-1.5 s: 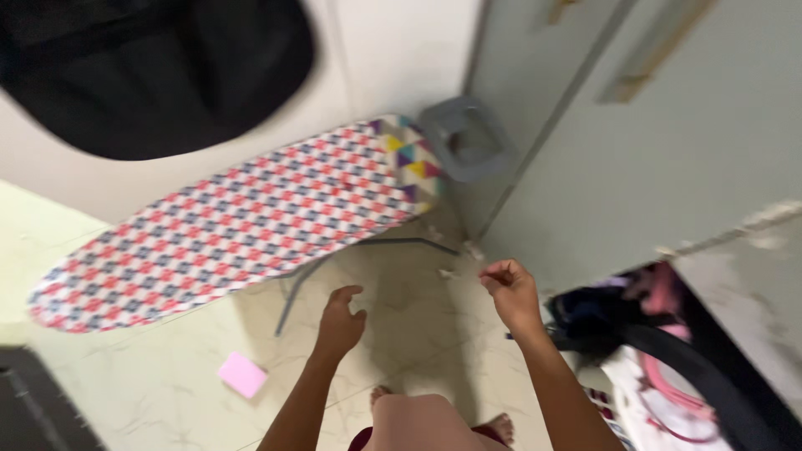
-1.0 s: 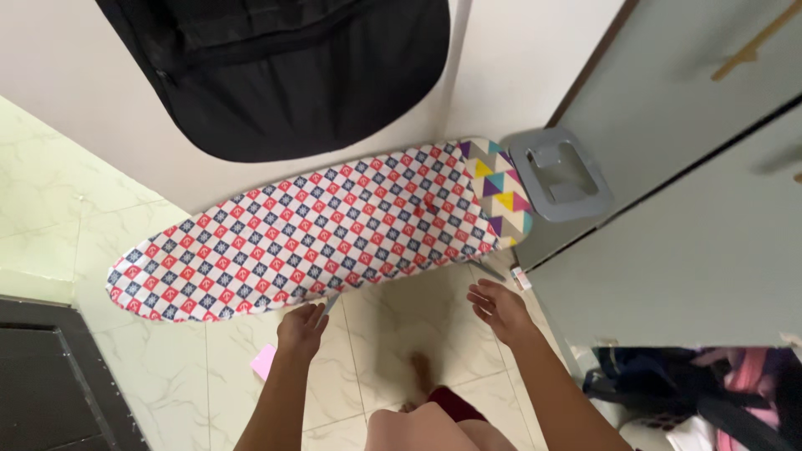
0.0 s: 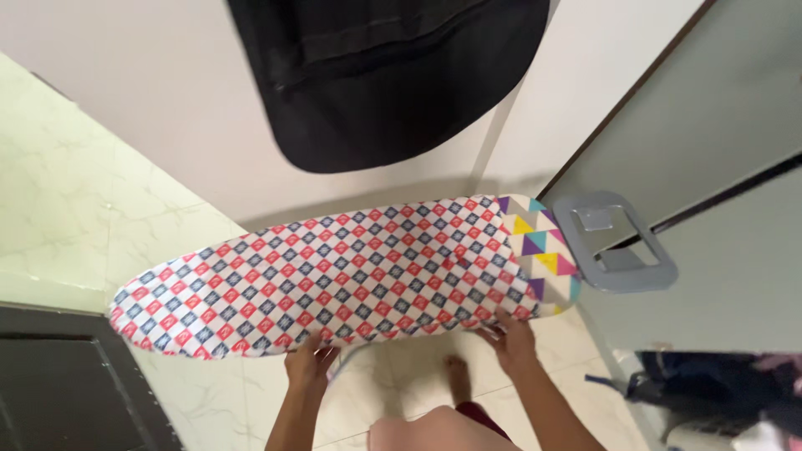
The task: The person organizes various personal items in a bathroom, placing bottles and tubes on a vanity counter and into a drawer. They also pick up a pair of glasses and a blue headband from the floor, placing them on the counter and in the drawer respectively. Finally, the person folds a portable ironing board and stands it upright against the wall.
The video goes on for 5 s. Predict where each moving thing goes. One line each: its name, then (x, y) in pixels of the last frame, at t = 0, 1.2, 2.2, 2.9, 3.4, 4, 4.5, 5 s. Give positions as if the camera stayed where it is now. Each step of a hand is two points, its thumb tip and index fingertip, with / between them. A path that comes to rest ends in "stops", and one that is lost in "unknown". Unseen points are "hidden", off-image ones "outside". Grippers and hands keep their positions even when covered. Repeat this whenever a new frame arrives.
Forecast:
patterned folding ironing board: (370, 274) (348, 327) (354, 322) (334, 313) (348, 302) (337, 315) (311, 333) (336, 392)
left hand: (318, 330)/(315, 328) (304, 325)/(309, 324) (292, 333)/(304, 325) (282, 318)/(293, 305) (297, 263)/(297, 257) (302, 298)/(303, 291) (301, 321)/(279, 316) (358, 404)/(373, 366)
right hand: (499, 307)/(503, 300) (517, 351)/(507, 344) (383, 366)/(395, 350) (383, 360)/(388, 389) (375, 370)/(379, 404) (351, 371)/(362, 405) (332, 383)/(347, 404) (306, 414)/(323, 422)

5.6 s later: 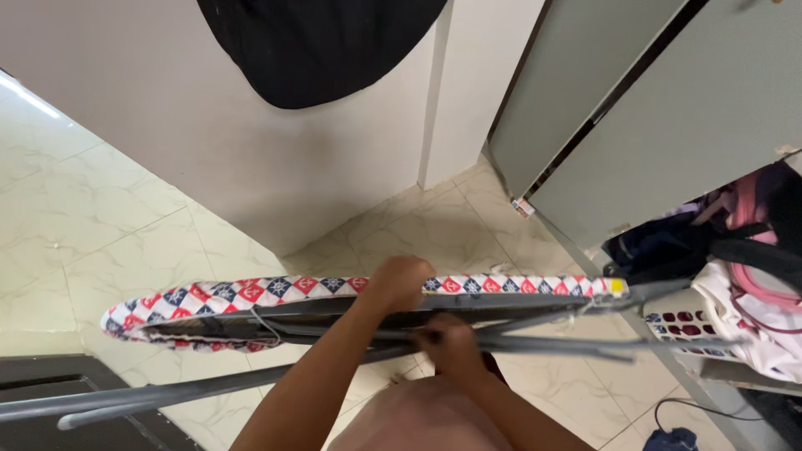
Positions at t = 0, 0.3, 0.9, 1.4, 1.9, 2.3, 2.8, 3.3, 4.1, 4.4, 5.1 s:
patterned folding ironing board: (386, 302) (389, 300) (388, 289) (466, 263) (464, 234) (497, 193) (509, 127) (492, 113) (511, 105) (510, 104) (518, 100)
left hand: (417, 290)/(423, 286) (400, 285)/(410, 279) (390, 324)/(403, 296) (398, 236)/(371, 209) (389, 225)/(389, 203) (428, 199)/(427, 173) (449, 132)/(449, 116) (436, 113)/(431, 105) (451, 107)/(442, 94) (462, 99)/(451, 93) (470, 97)/(457, 86)
right hand: (416, 329)/(426, 327) (465, 283)/(456, 288) (463, 284)/(452, 268) (501, 331)/(492, 296) (522, 296)/(515, 259) (563, 215)/(560, 197) (572, 119)/(567, 105) (539, 91)/(538, 82) (530, 94)/(534, 81) (530, 88)/(534, 86) (543, 83)/(545, 89)

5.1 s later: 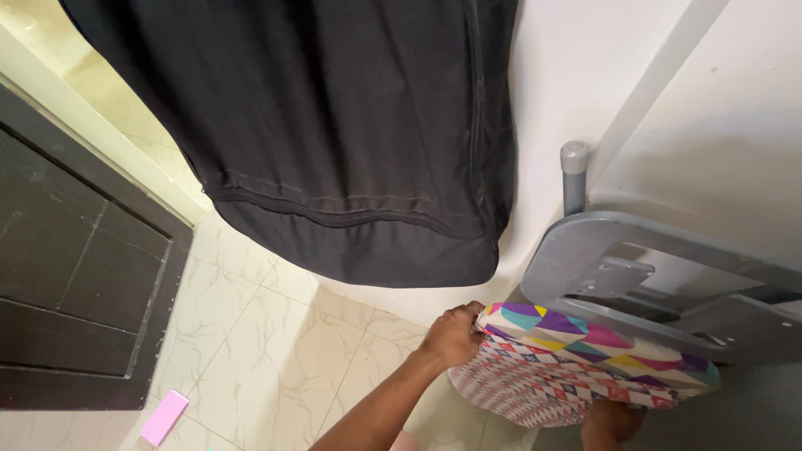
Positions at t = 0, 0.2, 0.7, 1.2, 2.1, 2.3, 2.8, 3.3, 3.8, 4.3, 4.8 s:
left hand: (480, 336)/(483, 313) (481, 338)/(483, 310) (483, 338)/(485, 310) (487, 341)/(485, 311) (492, 343)/(486, 313) (491, 340)/(484, 309) (489, 340)/(482, 301) (488, 341)/(482, 300) (483, 338)/(478, 296) (480, 344)/(482, 304) (481, 342)/(483, 303)
right hand: (622, 383)/(626, 388) (624, 385)/(630, 385) (632, 386)/(632, 393) (636, 385)/(636, 387) (633, 380)/(638, 376) (637, 380)/(642, 378) (640, 389)/(640, 382) (641, 389)/(642, 388) (652, 374)/(663, 369) (590, 343)/(590, 358) (561, 337)/(566, 348)

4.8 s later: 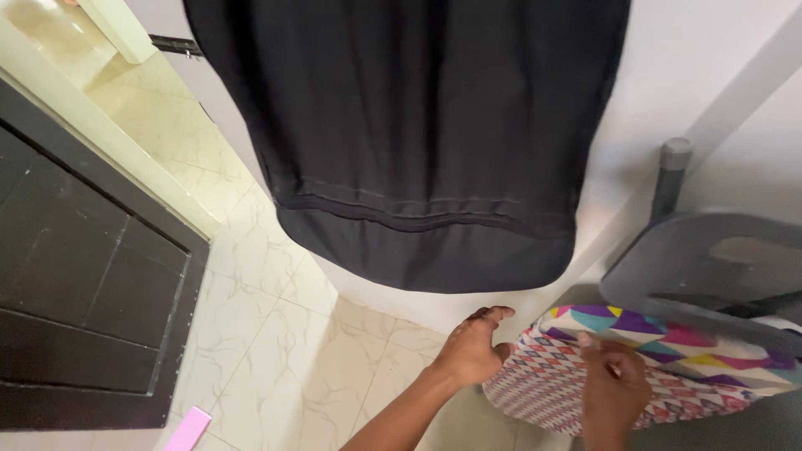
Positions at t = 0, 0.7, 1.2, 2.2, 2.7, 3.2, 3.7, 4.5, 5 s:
left hand: (509, 351)/(509, 311) (510, 349)/(506, 305) (510, 350)/(505, 306) (514, 348)/(506, 299) (514, 349)/(508, 301) (520, 354)/(518, 302) (550, 369)/(564, 316) outside outside
right hand: (588, 346)/(594, 358) (559, 347)/(565, 363) (559, 349)/(565, 366) (575, 343)/(578, 347) (582, 344)/(583, 346) (600, 356)/(603, 359) (677, 430)/(681, 436) outside outside

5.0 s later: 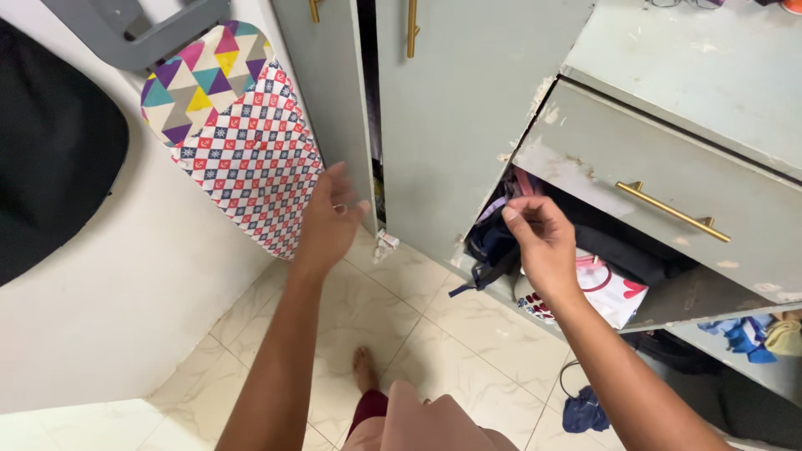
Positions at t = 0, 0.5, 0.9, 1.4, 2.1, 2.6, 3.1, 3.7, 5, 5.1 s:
patterned folding ironing board: (246, 160) (246, 160) (258, 160) (276, 171) (278, 166) (286, 172) (297, 178) (304, 192) (254, 174) (254, 174)
left hand: (363, 206)/(341, 167) (236, 172)/(183, 144) (219, 170)/(200, 154) (231, 170)/(218, 152) (224, 140)/(205, 124) (204, 84)/(192, 89) (199, 68)/(189, 76) (195, 68)/(188, 77) (284, 137)/(278, 104) (318, 140)/(315, 105)
right hand: (507, 212)/(510, 209) (441, 159)/(443, 160) (375, 130)/(376, 129) (348, 118)/(349, 115) (305, 96)/(316, 90) (257, 20)/(255, 19) outside/(254, 3) outside/(249, 5) (387, 156)/(385, 153) (416, 164)/(414, 160)

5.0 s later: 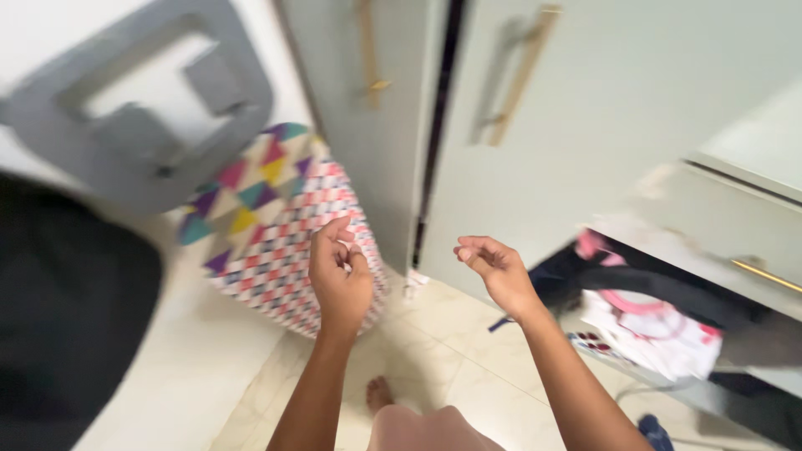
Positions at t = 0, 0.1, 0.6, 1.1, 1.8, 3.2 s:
left hand: (356, 253)/(350, 220) (396, 256)/(394, 220) (635, 296)/(658, 250) (786, 247)/outside outside outside
right hand: (466, 253)/(460, 244) (503, 264)/(497, 254) (763, 330)/(758, 310) outside outside outside

